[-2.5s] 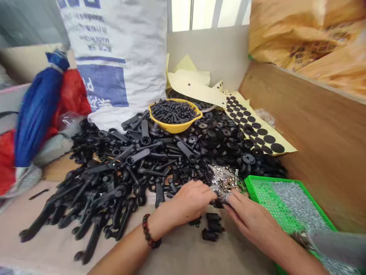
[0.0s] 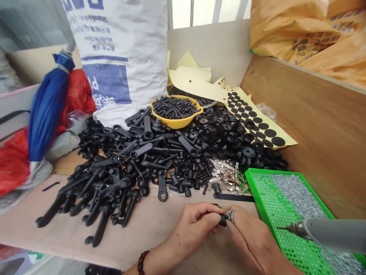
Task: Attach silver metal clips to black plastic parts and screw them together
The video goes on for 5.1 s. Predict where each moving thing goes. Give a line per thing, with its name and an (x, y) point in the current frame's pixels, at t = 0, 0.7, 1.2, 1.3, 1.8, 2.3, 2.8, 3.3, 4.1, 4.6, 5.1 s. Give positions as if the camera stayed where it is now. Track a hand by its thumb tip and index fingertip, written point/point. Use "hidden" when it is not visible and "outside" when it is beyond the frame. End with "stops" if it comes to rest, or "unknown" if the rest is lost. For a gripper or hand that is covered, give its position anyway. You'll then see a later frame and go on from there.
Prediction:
small black plastic cylinder: (222, 219) (219, 221) (219, 223) (218, 222) (215, 220) (218, 227) (210, 224) (212, 227) (208, 227) (212, 230) (209, 231)
left hand: (225, 216)/(228, 217) (221, 221)/(224, 219) (219, 222)/(227, 223) (219, 222)/(225, 221) (220, 223)/(221, 216) (215, 231)/(223, 226) (215, 228)/(217, 217) (214, 233)/(220, 224) (211, 229)/(214, 220) (213, 237)/(220, 226) (211, 233)/(216, 226)
right hand: (230, 222)/(227, 232) (226, 224)/(221, 232) (226, 225)/(222, 236) (225, 225)/(222, 237) (225, 224)/(220, 232) (222, 227)/(217, 238) (225, 232)/(217, 236) (221, 230)/(216, 243) (222, 233)/(216, 244) (222, 236)/(212, 223) (219, 237)/(216, 252)

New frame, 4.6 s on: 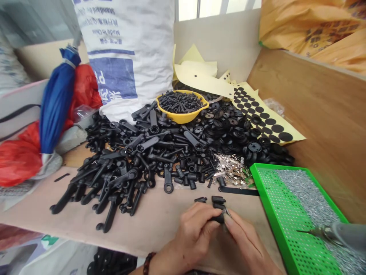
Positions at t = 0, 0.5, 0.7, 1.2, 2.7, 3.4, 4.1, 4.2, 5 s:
small black plastic cylinder: (218, 218) (215, 219) (217, 222) (219, 225) (217, 218) (219, 219) (219, 218) (218, 218) (208, 217)
left hand: (219, 223)/(226, 214) (217, 220)/(222, 215) (220, 223)/(226, 218) (222, 227)/(229, 223) (222, 221)/(223, 215) (224, 222)/(227, 216) (217, 220)/(227, 216) (219, 221)/(226, 214) (202, 221)/(209, 218)
right hand: (227, 224)/(217, 214) (225, 224)/(222, 238) (226, 227)/(217, 232) (228, 230)/(225, 245) (225, 221)/(222, 236) (232, 222)/(229, 234) (227, 227)/(218, 210) (226, 223)/(215, 210) (232, 218)/(236, 232)

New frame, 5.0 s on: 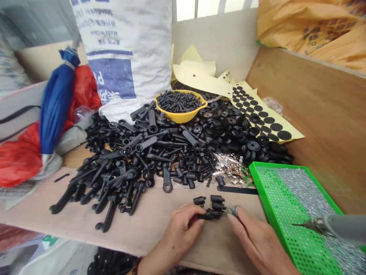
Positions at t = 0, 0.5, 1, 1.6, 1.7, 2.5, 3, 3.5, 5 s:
small black plastic cylinder: hidden hidden hidden (224, 192) (227, 192) (224, 185) (222, 196) (220, 196) (215, 193)
left hand: (200, 220)/(207, 217) (198, 200)/(202, 206) (201, 182)/(208, 180) (218, 196)/(230, 195) (219, 195)/(230, 195) (225, 188)/(235, 184) (228, 198)/(233, 193) (226, 200)/(233, 197) (205, 180)/(209, 185)
right hand: (229, 217)/(233, 231) (222, 191)/(226, 199) (228, 188)/(232, 197) (234, 192)/(233, 201) (237, 194)/(235, 202) (245, 192)/(243, 198) (231, 196)/(229, 207) (232, 198)/(227, 206) (221, 179)/(224, 186)

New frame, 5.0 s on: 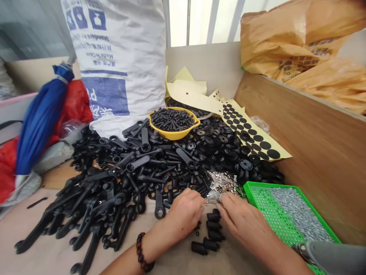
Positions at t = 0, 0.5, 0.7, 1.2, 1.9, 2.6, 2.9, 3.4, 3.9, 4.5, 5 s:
small black plastic cylinder: hidden hidden hidden hidden (182, 198) (208, 218) (212, 218) (216, 224) (216, 226) (218, 234) (220, 232)
left hand: (201, 205)/(206, 211) (192, 197)/(196, 198) (200, 199)/(204, 198) (209, 217)/(214, 219) (176, 202)/(183, 198) (211, 223)/(217, 214) (213, 218)/(219, 213) (219, 226)/(224, 223) (220, 227)/(221, 223) (219, 224)/(219, 227) (220, 236)/(228, 232)
right hand: (219, 203)/(222, 212) (209, 190)/(212, 197) (205, 191)/(214, 202) (217, 214)/(216, 223) (223, 214)/(229, 229) (223, 221)/(218, 223) (223, 225)/(212, 219) (225, 225)/(217, 231) (227, 230)/(224, 240) (230, 237)/(224, 245) (228, 243)/(217, 235)

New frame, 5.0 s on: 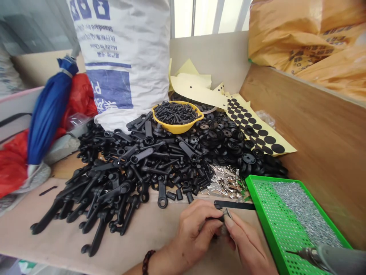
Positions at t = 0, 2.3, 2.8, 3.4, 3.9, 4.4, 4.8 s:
small black plastic cylinder: (220, 219) (212, 199) stops
left hand: (220, 222)/(227, 219) (196, 194)/(204, 198) (191, 202)/(193, 205) (189, 193)/(191, 195) (190, 201)/(196, 197) (192, 201)/(199, 195) (197, 203)/(203, 196)

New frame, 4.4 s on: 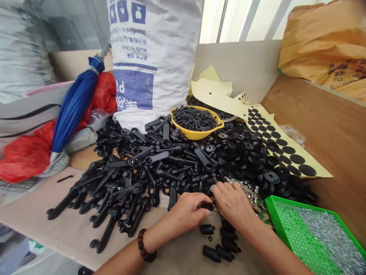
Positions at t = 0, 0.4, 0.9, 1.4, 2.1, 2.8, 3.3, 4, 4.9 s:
small black plastic cylinder: (206, 206) (214, 207) (221, 221) (228, 232) (232, 237) (242, 250) (238, 244) (231, 235) (235, 239)
left hand: (207, 212)/(214, 207) (214, 215)/(220, 208) (225, 229)/(230, 222) (236, 238)/(239, 230) (242, 241)/(245, 234) (247, 257)/(253, 248) (245, 250)/(252, 245) (236, 239)/(236, 231) (246, 248)/(243, 238)
right hand: (219, 192)/(215, 198) (223, 195)/(222, 198) (236, 227)/(236, 230) (241, 237)/(234, 237) (246, 245)/(241, 254) (255, 254)/(241, 261) (247, 243)/(240, 258) (239, 241)/(231, 248) (250, 246)/(245, 262)

